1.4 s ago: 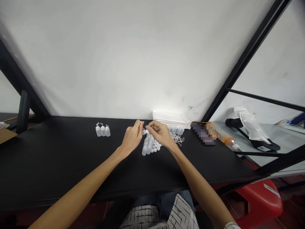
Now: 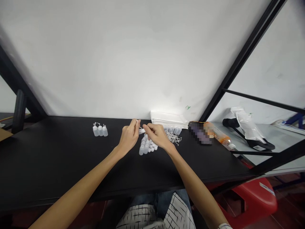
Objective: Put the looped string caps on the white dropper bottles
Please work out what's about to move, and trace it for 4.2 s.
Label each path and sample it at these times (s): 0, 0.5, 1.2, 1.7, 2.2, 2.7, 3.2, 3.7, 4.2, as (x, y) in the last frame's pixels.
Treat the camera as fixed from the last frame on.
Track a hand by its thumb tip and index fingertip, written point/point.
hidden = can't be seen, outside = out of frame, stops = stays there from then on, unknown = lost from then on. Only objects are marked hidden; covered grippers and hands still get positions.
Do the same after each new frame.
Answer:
left hand: (139, 122)/(139, 128) (140, 123)/(140, 128) (139, 122)/(140, 128) (139, 123)/(140, 128) (139, 124)/(141, 128) (138, 125)/(139, 128) (139, 125)/(140, 128) (144, 123)/(145, 126) (142, 118)/(143, 128)
right hand: (143, 126)/(147, 135) (144, 126)/(149, 136) (144, 131)/(145, 134) (143, 131)/(145, 135) (144, 130)/(147, 137) (142, 130)/(146, 140) (142, 131)/(148, 139) (144, 127)/(145, 134) (151, 123)/(151, 120)

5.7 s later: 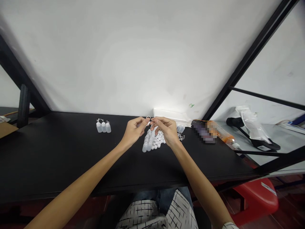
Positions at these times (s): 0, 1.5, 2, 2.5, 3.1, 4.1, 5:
white dropper bottle with string cap: (144, 126) (146, 126) (146, 126) (146, 126) (147, 124) (116, 127) (113, 129)
white nozzle cap: (148, 123) (149, 124) (148, 123) (148, 123) (151, 121) (115, 123) (110, 125)
left hand: (149, 119)/(147, 127) (150, 119)/(147, 128) (149, 119)/(147, 127) (148, 119)/(145, 128) (149, 123)/(152, 126) (95, 99)/(104, 108) (96, 100)/(105, 109)
right hand: (155, 119)/(152, 120) (155, 119)/(152, 121) (154, 120)/(152, 120) (151, 120)/(149, 122) (156, 117)/(153, 118) (118, 119)/(117, 122) (113, 120)/(113, 124)

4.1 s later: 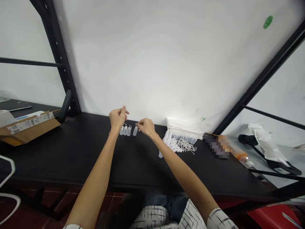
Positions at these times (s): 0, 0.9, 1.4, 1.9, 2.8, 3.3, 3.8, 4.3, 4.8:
white dropper bottle: hidden hidden hidden (162, 151) (161, 143) (161, 139) (161, 139) (164, 141) (164, 142)
white looped string cap: hidden hidden hidden hidden hidden hidden (186, 138) (179, 136) (173, 134)
left hand: (125, 106)/(129, 114) (125, 106)/(130, 115) (158, 125)/(154, 131) (165, 158)/(154, 154) (159, 148)/(157, 148) (160, 142)/(159, 144) (162, 143)/(161, 144) (166, 143)/(166, 145) (166, 144)/(166, 146)
right hand: (138, 124)/(136, 127) (134, 125)/(133, 128) (163, 123)/(160, 125) (186, 136)/(185, 140) (187, 139)/(185, 141) (189, 136)/(188, 138) (188, 137)/(188, 139) (184, 134)/(180, 136) (177, 132)/(174, 133)

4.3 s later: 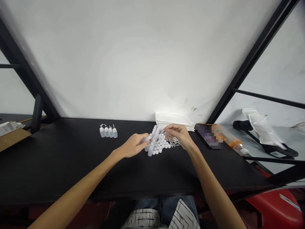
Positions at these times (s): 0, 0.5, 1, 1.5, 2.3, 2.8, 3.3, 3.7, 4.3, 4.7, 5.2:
white looped string cap: (163, 132) (155, 131) (154, 134) (154, 136) (152, 138) (151, 139) (149, 138) (152, 135) (154, 135) (154, 133) (154, 137)
left hand: (148, 142)/(150, 144) (149, 142)/(150, 145) (150, 143)/(150, 145) (153, 139)/(155, 138) (156, 145)/(152, 145) (148, 130)/(145, 146) (147, 130)/(146, 145) (150, 134)/(152, 139) (152, 138)/(156, 134) (152, 137)/(155, 132) (153, 139)/(157, 136)
right hand: (166, 129)/(164, 132) (159, 128)/(157, 129) (157, 131)/(155, 134) (157, 135)/(155, 136) (152, 140)/(151, 140) (150, 143)/(147, 141) (150, 141)/(146, 138) (153, 138)/(150, 134) (154, 138)/(154, 134) (155, 137)/(155, 132) (154, 140)/(156, 137)

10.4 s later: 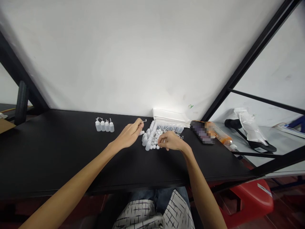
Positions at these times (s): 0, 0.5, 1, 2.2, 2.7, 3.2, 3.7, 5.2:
white nozzle cap: (159, 143) (159, 134) (144, 130) (144, 131) stops
right hand: (161, 145)/(159, 147) (160, 133)/(160, 135) (145, 130)/(146, 131) (144, 133)/(140, 130) (144, 134)/(141, 129) (143, 128)/(146, 136) (143, 132)/(143, 132) (143, 133)/(143, 135)

